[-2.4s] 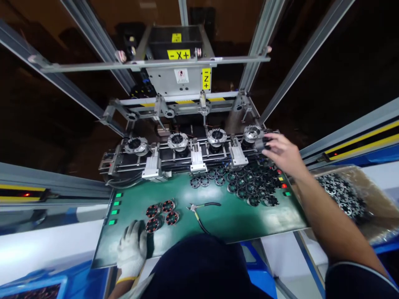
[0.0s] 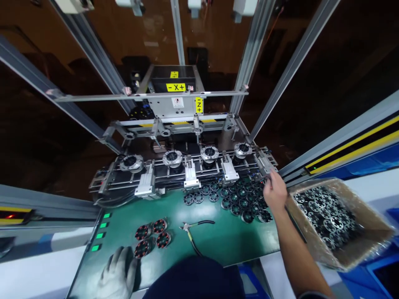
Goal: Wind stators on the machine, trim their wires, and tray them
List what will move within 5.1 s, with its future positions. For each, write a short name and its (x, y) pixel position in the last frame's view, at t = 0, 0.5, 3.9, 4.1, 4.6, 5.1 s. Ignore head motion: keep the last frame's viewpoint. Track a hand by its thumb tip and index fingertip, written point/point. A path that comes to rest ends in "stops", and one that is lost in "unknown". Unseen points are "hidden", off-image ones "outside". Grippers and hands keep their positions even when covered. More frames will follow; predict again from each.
green and black wire cutters: (192, 229) (192, 229) (201, 221) (203, 224) (203, 230) (203, 230)
copper-wound stator: (143, 248) (143, 248) (143, 248) (143, 248) (143, 248) (143, 257)
left hand: (131, 259)/(127, 251) (135, 257)/(129, 247) outside (139, 282)/(132, 269) (137, 270)/(136, 264) (148, 277)/(145, 266)
right hand: (267, 182)/(267, 169) (271, 218)/(281, 207) (198, 232)/(202, 215) (198, 233)/(205, 215) (153, 280)/(154, 275) (147, 260)/(153, 258)

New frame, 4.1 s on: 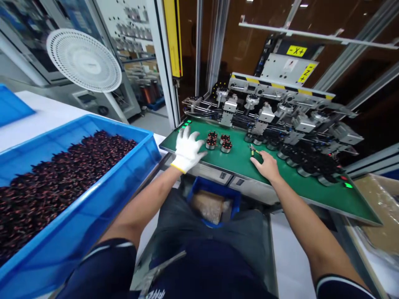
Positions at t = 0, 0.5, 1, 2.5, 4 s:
copper-wound stator: (226, 146) (226, 146) (226, 146) (235, 147) (236, 152)
copper-wound stator: (211, 144) (211, 144) (207, 147) hidden (192, 143)
left hand: (206, 152)/(203, 144) (204, 147)/(203, 146) (209, 156)/(208, 150) (213, 143)/(212, 145) (223, 143)/(221, 136)
right hand: (251, 156)/(257, 153) (212, 160)/(212, 160) (206, 154)/(208, 157) (232, 148)/(231, 146) (233, 156)/(232, 153)

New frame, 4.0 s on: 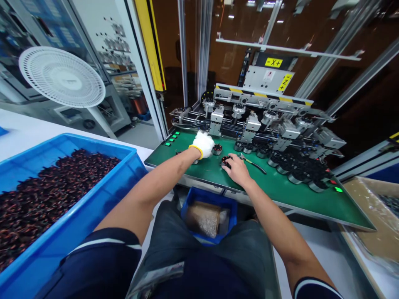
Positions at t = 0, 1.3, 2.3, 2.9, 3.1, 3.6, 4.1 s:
copper-wound stator: (226, 163) (239, 154) (241, 164) (239, 169) (235, 165) (247, 193) (224, 197)
copper-wound stator: (217, 149) (209, 159) (206, 158) stops
left hand: (212, 153)/(209, 147) (208, 164)/(206, 161) (238, 167)/(240, 160) (240, 174)/(237, 169) (233, 170)/(230, 166) (244, 204)/(250, 188) (225, 210)/(220, 166)
right hand: (223, 167)/(223, 163) (231, 185)/(230, 181) (236, 167)/(238, 172) (250, 183)/(248, 183) (266, 197)/(264, 196) (254, 197)/(231, 180) (258, 187)/(241, 185)

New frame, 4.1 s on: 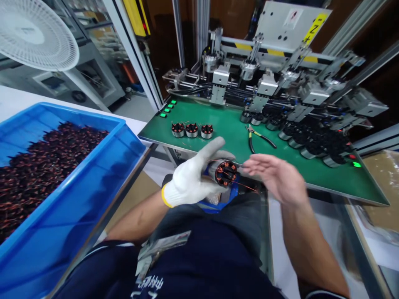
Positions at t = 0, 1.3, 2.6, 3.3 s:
green and black wire cutters: (255, 136) (255, 136) (224, 197) (236, 165)
copper-wound stator: (226, 174) (172, 154) (181, 161) (194, 179)
left hand: (227, 187)/(223, 138) (192, 168)/(156, 127) (196, 182)/(165, 138) (198, 198)/(195, 145)
right hand: (269, 163)/(247, 160) (242, 142)/(258, 132) (225, 224)/(214, 195) (237, 186)/(217, 161)

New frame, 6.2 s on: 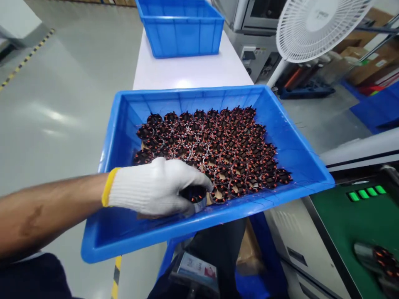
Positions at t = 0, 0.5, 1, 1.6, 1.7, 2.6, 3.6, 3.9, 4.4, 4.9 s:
copper-wound stator: (380, 259) (380, 259) (380, 259) outside outside hidden hidden hidden hidden hidden

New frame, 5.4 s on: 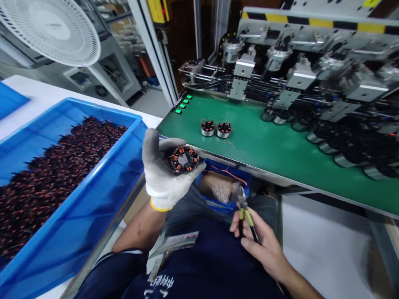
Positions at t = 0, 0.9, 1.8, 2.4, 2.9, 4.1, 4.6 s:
green and black wire cutters: (245, 216) (239, 198) (210, 216) (200, 231) (204, 228) hidden hidden
copper-wound stator: (184, 160) (185, 163) (202, 184) (197, 187) (195, 188) outside (63, 224)
left hand: (206, 169)/(158, 127) (205, 172)/(167, 129) (207, 193)/(191, 145) (217, 204)/(192, 155) (213, 197)/(191, 155) outside/(7, 248) (56, 232)/(65, 231)
right hand: (244, 240)/(237, 211) (241, 219)/(237, 192) (246, 233)/(217, 195) (242, 260)/(221, 245) (231, 249)/(232, 253) unknown

